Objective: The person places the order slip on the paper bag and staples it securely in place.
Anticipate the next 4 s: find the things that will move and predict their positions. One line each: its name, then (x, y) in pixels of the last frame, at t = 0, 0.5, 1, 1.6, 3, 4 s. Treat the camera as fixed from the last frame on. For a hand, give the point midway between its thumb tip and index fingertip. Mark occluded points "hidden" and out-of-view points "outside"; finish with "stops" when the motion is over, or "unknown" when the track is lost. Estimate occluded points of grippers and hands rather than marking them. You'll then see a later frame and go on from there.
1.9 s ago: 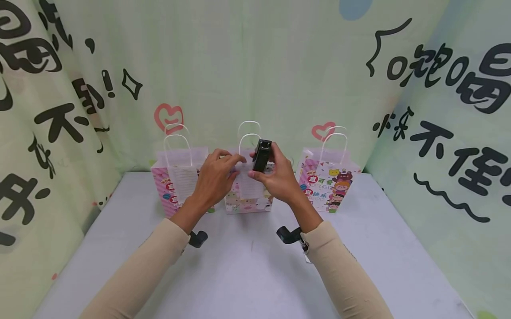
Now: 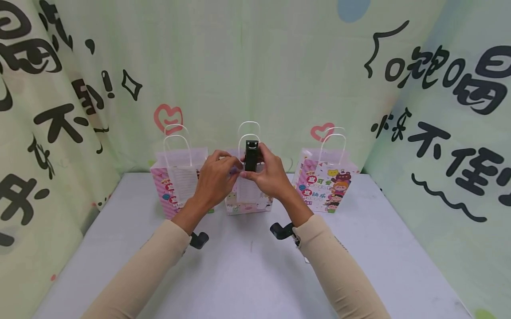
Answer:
black stapler: (252, 156) (256, 155) (250, 158) (252, 157) (284, 170) (314, 207)
right hand: (251, 162) (254, 159) (249, 164) (251, 162) (284, 174) (316, 206)

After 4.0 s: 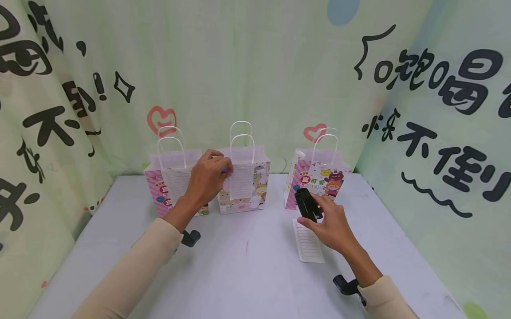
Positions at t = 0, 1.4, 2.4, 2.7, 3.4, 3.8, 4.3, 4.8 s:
black stapler: (307, 205) (353, 235) (352, 235) (360, 240) stops
left hand: (239, 170) (238, 170) (269, 166) (288, 171) (312, 170) stops
right hand: (310, 205) (355, 237) (345, 228) (332, 225) (313, 230) (311, 235) (312, 233) (317, 222)

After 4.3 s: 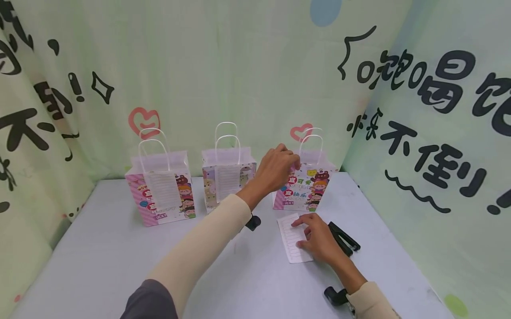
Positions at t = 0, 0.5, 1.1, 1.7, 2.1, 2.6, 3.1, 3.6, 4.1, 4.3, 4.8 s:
black stapler: (343, 239) (343, 239) (343, 239) (343, 239) (343, 239) (343, 239) (343, 239) (343, 239) (339, 242) (338, 241) (328, 228)
white order slip: (293, 238) (296, 231) (305, 196) (301, 190) stops
right hand: (300, 233) (304, 222) (315, 191) (311, 183) (312, 183) (325, 194) (337, 211) (345, 228) (342, 234) (340, 235) (332, 224)

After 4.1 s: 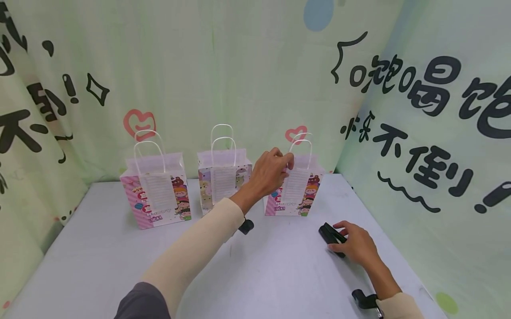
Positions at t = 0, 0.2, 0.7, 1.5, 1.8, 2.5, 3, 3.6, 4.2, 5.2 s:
black stapler: (333, 239) (332, 238) (323, 225) (319, 184) (317, 173) (303, 166) stops
right hand: (336, 234) (335, 235) (327, 224) (318, 185) (317, 174) (304, 168) (302, 166) (301, 165) (303, 164) (299, 166)

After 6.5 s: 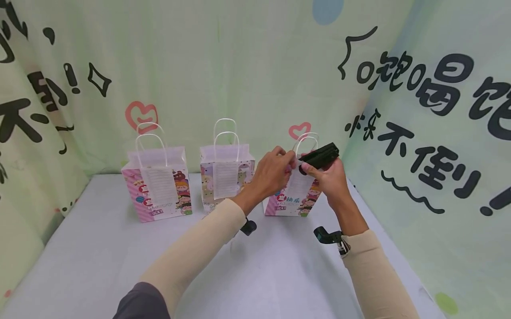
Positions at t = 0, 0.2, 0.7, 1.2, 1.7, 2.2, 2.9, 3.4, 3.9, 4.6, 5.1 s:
black stapler: (319, 158) (314, 162) (313, 162) (318, 162) (319, 167) (315, 167) (308, 165) (309, 165) (331, 152) (280, 183) (255, 181)
white order slip: (299, 185) (299, 187) (300, 188) (296, 188) (295, 188) (295, 188) (295, 190) (294, 190) (295, 187) (291, 167) (291, 167)
left hand: (299, 168) (297, 170) (299, 170) (298, 170) (297, 170) (299, 171) (297, 171) (297, 170) (297, 170) (276, 187) (251, 175)
right hand: (312, 160) (310, 164) (309, 162) (312, 166) (313, 171) (309, 172) (306, 170) (305, 168) (325, 151) (286, 173) (261, 174)

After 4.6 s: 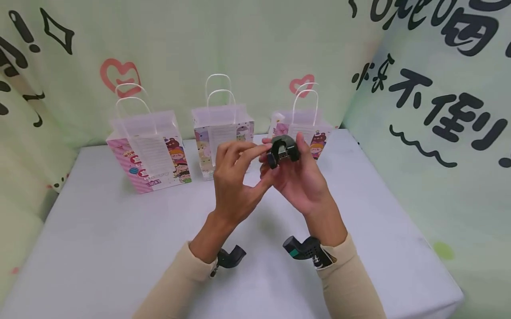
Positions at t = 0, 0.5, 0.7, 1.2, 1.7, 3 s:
black stapler: (283, 152) (255, 151) (259, 154) (225, 181) (237, 181) (233, 182)
left hand: (278, 156) (250, 144) (243, 143) (229, 134) (242, 143) (234, 142)
right hand: (290, 139) (261, 143) (278, 141) (278, 144) (246, 150) (239, 150)

